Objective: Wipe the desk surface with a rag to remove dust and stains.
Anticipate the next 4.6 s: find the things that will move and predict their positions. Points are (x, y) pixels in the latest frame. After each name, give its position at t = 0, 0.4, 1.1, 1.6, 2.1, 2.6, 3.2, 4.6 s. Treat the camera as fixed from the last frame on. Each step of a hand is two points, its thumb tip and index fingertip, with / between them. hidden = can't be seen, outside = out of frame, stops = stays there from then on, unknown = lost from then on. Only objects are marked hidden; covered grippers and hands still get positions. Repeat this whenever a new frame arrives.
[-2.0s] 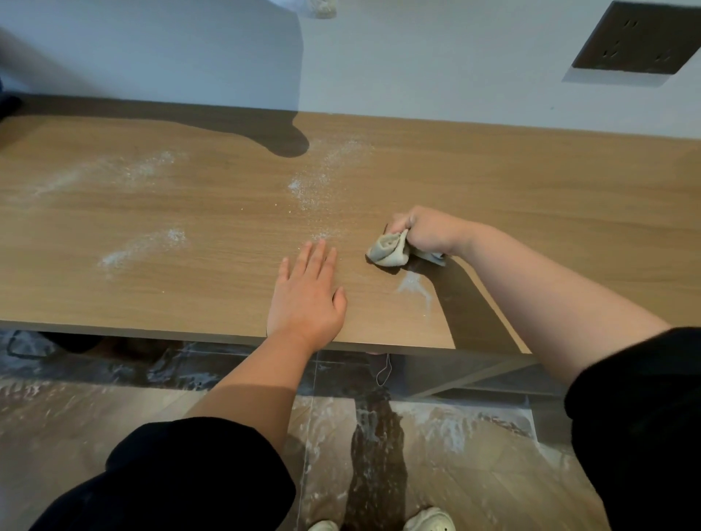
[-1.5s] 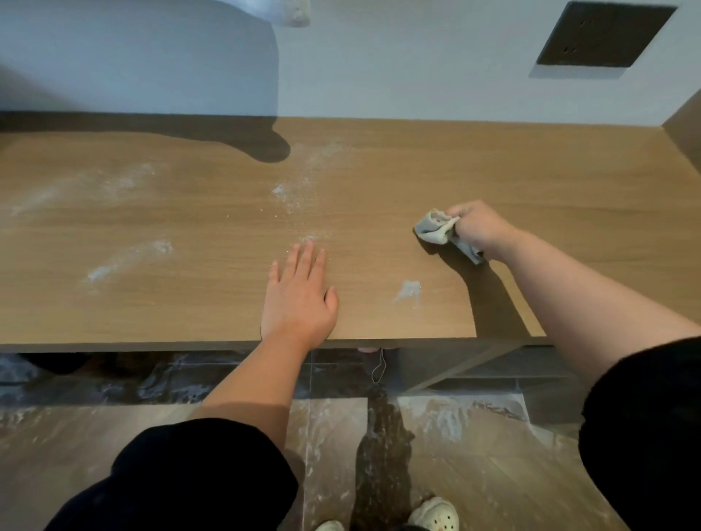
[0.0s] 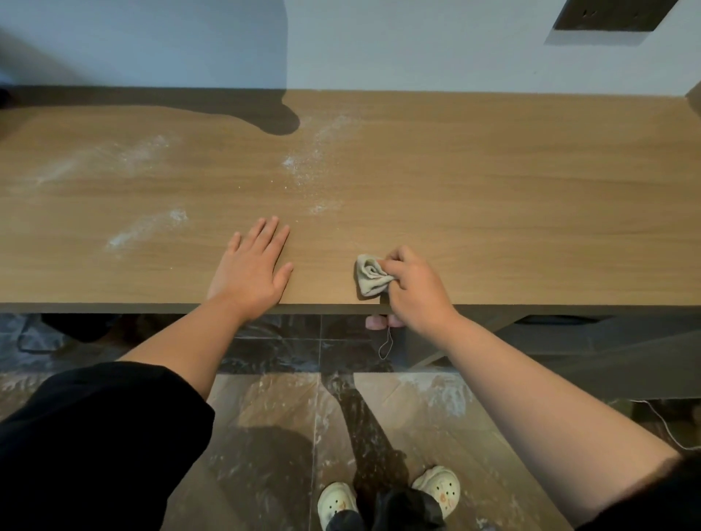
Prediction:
pale gray cloth rag: (372, 277) (352, 278) (330, 290) (399, 238) (417, 219) (384, 224) (355, 239) (389, 163)
right hand: (393, 273)/(367, 265) (368, 276)/(348, 282) (338, 279)/(325, 285) (421, 244)/(411, 235) (437, 229)/(427, 226) (395, 234)/(392, 220) (363, 250)/(351, 228) (393, 161)/(396, 146)

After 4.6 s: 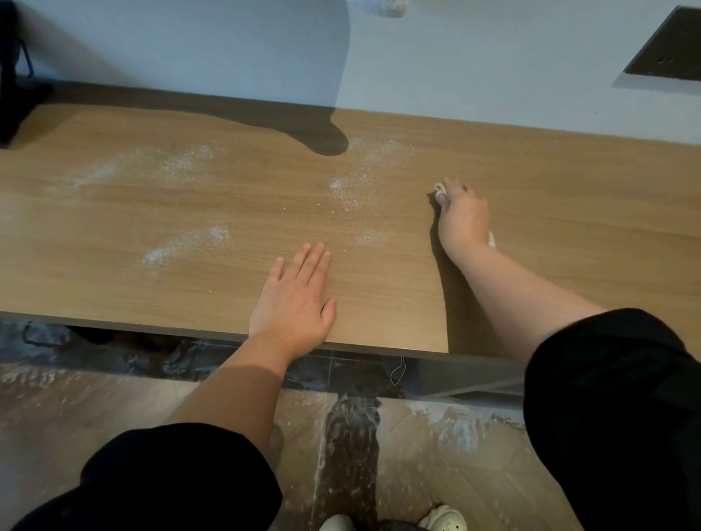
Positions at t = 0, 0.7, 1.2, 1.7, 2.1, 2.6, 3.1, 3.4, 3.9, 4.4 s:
pale gray cloth rag: (441, 195) (434, 200) (353, 252) (465, 251) (371, 296) (424, 246) (332, 256) (322, 355) (372, 287) (408, 286)
left hand: (336, 289)/(327, 244) (336, 289)/(325, 244) (327, 287)/(315, 243) (327, 287)/(315, 244) (328, 286)/(316, 242) (289, 277)/(280, 237) stops
right hand: (448, 195)/(449, 179) (448, 211)/(447, 181) (362, 252)/(340, 229) (481, 262)/(473, 230) (381, 310)/(368, 269) (441, 259)/(438, 224) (343, 260)/(321, 238) (340, 361)/(309, 342) (386, 303)/(375, 266) (417, 310)/(421, 273)

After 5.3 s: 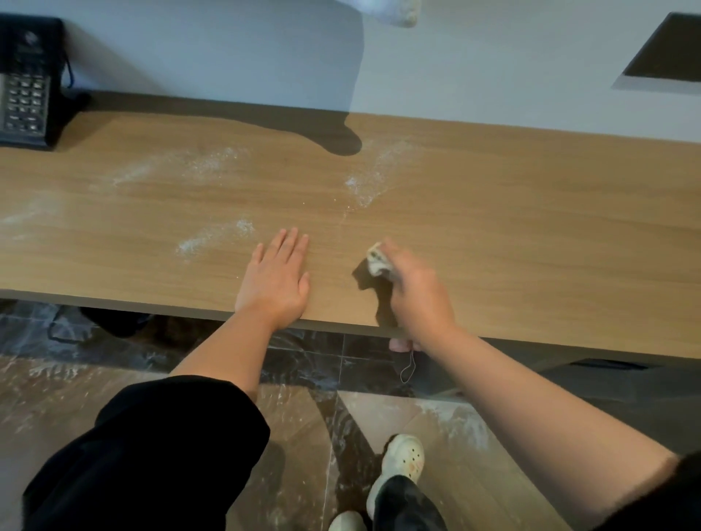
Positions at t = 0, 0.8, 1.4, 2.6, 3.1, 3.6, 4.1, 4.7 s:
pale gray cloth rag: (379, 262) (453, 184) (403, 136) (350, 143) (382, 142) (432, 155) (414, 172) (414, 180)
left hand: (308, 266)/(301, 227) (323, 197)/(313, 171) stops
right hand: (393, 275)/(382, 239) (472, 195)/(464, 171) (411, 146)/(405, 136) (366, 147)/(344, 134) (393, 145)/(377, 139) (442, 170)/(435, 147) (426, 183)/(420, 154) (415, 184)/(409, 172)

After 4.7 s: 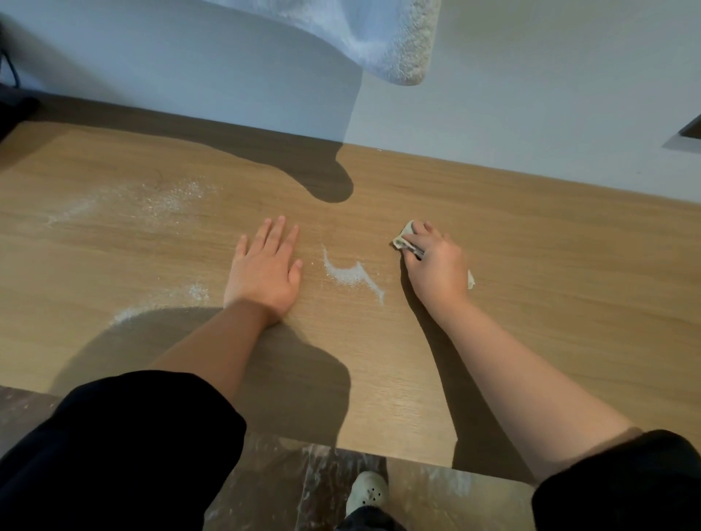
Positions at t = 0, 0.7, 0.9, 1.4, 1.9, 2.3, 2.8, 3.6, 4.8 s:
pale gray cloth rag: (410, 241) (441, 162) (406, 162) (341, 150) (324, 265) (402, 199) (423, 196) (448, 221) (393, 249)
left hand: (298, 255)/(292, 219) (295, 257)/(290, 221) (296, 257)/(291, 218) (296, 256)/(292, 222) (289, 256)/(279, 218) (290, 254)/(279, 215) (294, 257)/(284, 217) (298, 260)/(287, 219) (227, 323)/(222, 275)
right hand: (411, 247)/(405, 229) (440, 165)/(446, 160) (413, 166)/(408, 161) (344, 152)/(336, 150) (332, 269)/(315, 264) (411, 207)/(402, 193) (429, 202)/(420, 190) (453, 230)/(444, 220) (398, 257)/(405, 231)

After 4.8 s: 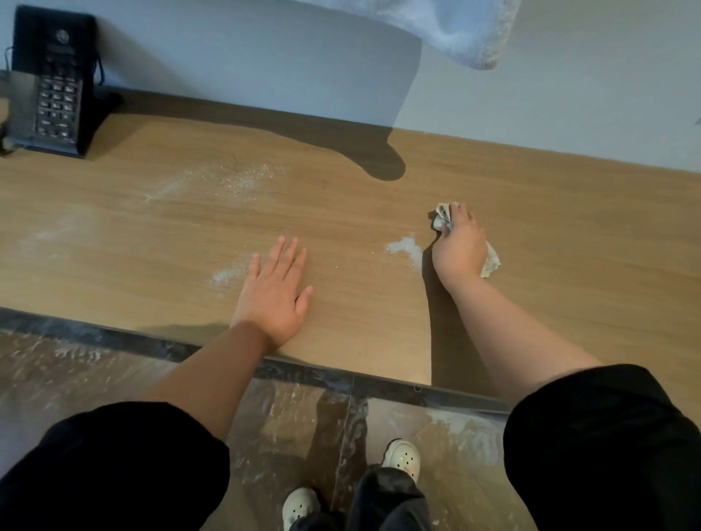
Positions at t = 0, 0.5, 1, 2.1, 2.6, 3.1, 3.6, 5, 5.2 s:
pale gray cloth rag: (445, 220) (358, 255) (426, 215) (422, 251) (339, 318) (319, 390) (349, 324) (383, 295) (336, 341)
left hand: (309, 281)/(301, 242) (301, 299)/(295, 257) stops
right hand: (451, 226)/(455, 204) (370, 263)/(364, 233) (433, 220)/(430, 217) (429, 258)/(421, 237) (340, 326)/(339, 295) (336, 393)/(317, 363) (363, 344)/(348, 308) (390, 307)/(389, 274) (350, 360)/(335, 322)

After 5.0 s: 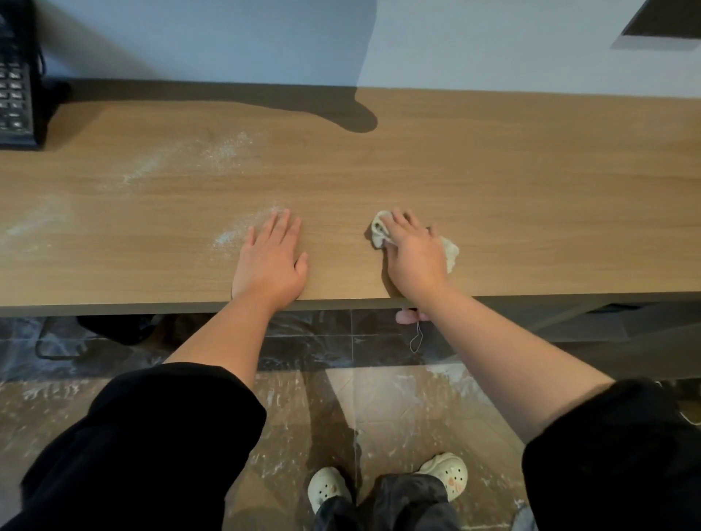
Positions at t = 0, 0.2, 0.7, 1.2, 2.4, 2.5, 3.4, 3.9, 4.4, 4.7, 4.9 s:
pale gray cloth rag: (383, 231) (350, 277) (404, 205) (357, 258) (308, 192) (284, 192) (298, 193) (325, 161) (316, 173) (312, 177) (302, 186)
left hand: (304, 247)/(294, 210) (305, 247)/(295, 211) (302, 247)/(293, 210) (304, 248)/(294, 211) (185, 245)/(168, 211) (185, 245)/(168, 211) (187, 248)/(173, 213) (188, 249)/(175, 213) (187, 249)/(176, 214) (184, 245)/(175, 210) (160, 245)/(155, 206)
right hand: (392, 239)/(385, 211) (366, 292)/(346, 260) (408, 211)/(406, 185) (376, 265)/(357, 230) (318, 204)/(323, 168) (295, 205)/(295, 167) (297, 192)/(299, 171) (324, 157)/(332, 140) (318, 181)/(324, 165) (318, 184)/(320, 159) (309, 194)/(313, 170)

